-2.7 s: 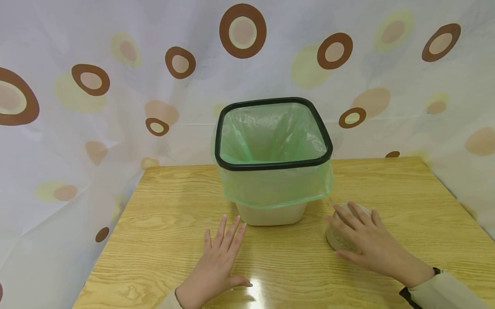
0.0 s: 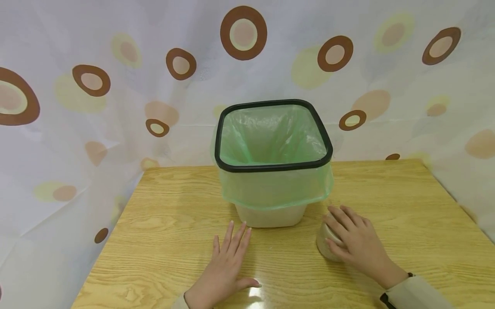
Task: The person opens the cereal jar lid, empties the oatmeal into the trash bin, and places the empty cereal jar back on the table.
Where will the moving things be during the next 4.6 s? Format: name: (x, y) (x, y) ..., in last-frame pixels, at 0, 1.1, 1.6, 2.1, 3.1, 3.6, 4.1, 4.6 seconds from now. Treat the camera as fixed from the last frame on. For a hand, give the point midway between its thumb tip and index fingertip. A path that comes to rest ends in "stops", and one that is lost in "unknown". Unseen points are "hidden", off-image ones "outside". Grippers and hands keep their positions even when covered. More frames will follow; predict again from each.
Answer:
clear jar of oatmeal: (333, 243) (326, 246) (322, 247) (318, 249) (314, 250) (311, 251) (307, 253) (304, 253)
round beige jar lid: (342, 229) (333, 232) (329, 234) (325, 236) (321, 237) (317, 238) (312, 240) (308, 241)
right hand: (327, 225) (318, 229) (314, 231) (308, 233) (305, 233) (301, 235) (297, 236) (293, 237)

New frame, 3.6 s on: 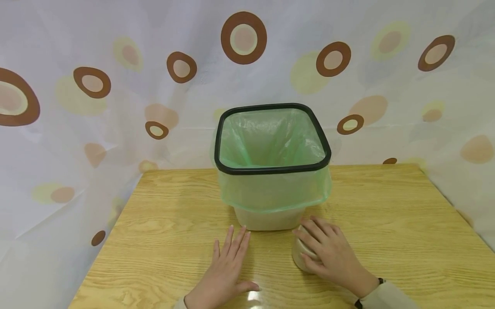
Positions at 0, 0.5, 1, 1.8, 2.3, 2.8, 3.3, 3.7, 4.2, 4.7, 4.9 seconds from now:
clear jar of oatmeal: (309, 254) (306, 255) (302, 256) (297, 257) (292, 259) (290, 260) (288, 261) (285, 261) (282, 263) stops
round beige jar lid: (316, 241) (311, 242) (307, 243) (301, 245) (295, 246) (293, 248) (290, 248) (287, 249) (284, 250) stops
right hand: (299, 238) (296, 238) (292, 240) (286, 242) (281, 245) (279, 244) (276, 246) (274, 246) (270, 246) stops

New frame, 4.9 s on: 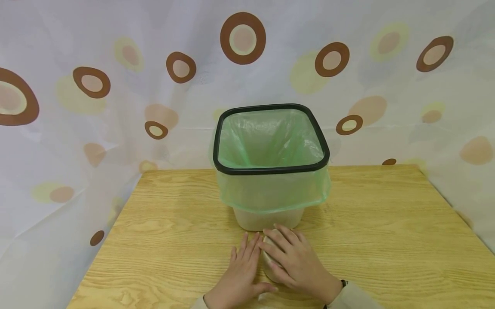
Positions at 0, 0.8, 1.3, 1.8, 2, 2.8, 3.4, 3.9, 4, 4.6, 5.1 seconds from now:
clear jar of oatmeal: (278, 265) (269, 266) (264, 265) stops
round beige jar lid: (280, 252) (269, 251) (265, 251) stops
left hand: (274, 257) (275, 250) (269, 246) stops
right hand: (268, 246) (257, 248) (252, 244) (251, 246) (251, 252) (248, 245) (247, 249) (247, 249) (246, 246) (248, 252) (249, 246)

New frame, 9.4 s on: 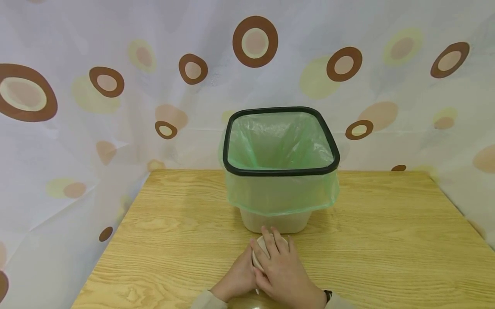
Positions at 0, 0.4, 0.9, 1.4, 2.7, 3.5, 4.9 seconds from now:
round beige jar lid: (271, 254) (271, 255) (270, 255) (271, 254) (271, 255) (279, 250) (313, 251)
left hand: (277, 249) (278, 250) (276, 251) (277, 249) (277, 252) (281, 256) (280, 258)
right hand: (257, 248) (255, 253) (255, 253) (258, 248) (256, 257) (270, 245) (299, 246)

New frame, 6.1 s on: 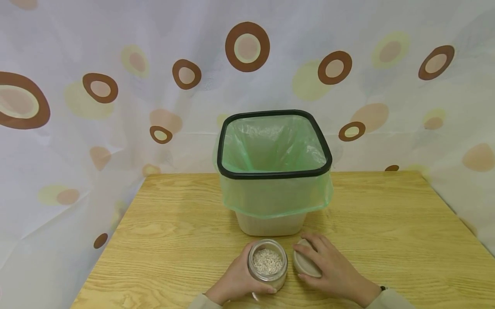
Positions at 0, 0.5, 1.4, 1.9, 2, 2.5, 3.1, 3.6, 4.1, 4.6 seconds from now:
round beige jar lid: (310, 258) (310, 260) (310, 262) (311, 263) (311, 263) (310, 264) (311, 264) (312, 266) stops
right hand: (297, 255) (297, 257) (298, 259) (298, 260) (298, 260) (300, 261) (301, 263) (301, 265) stops

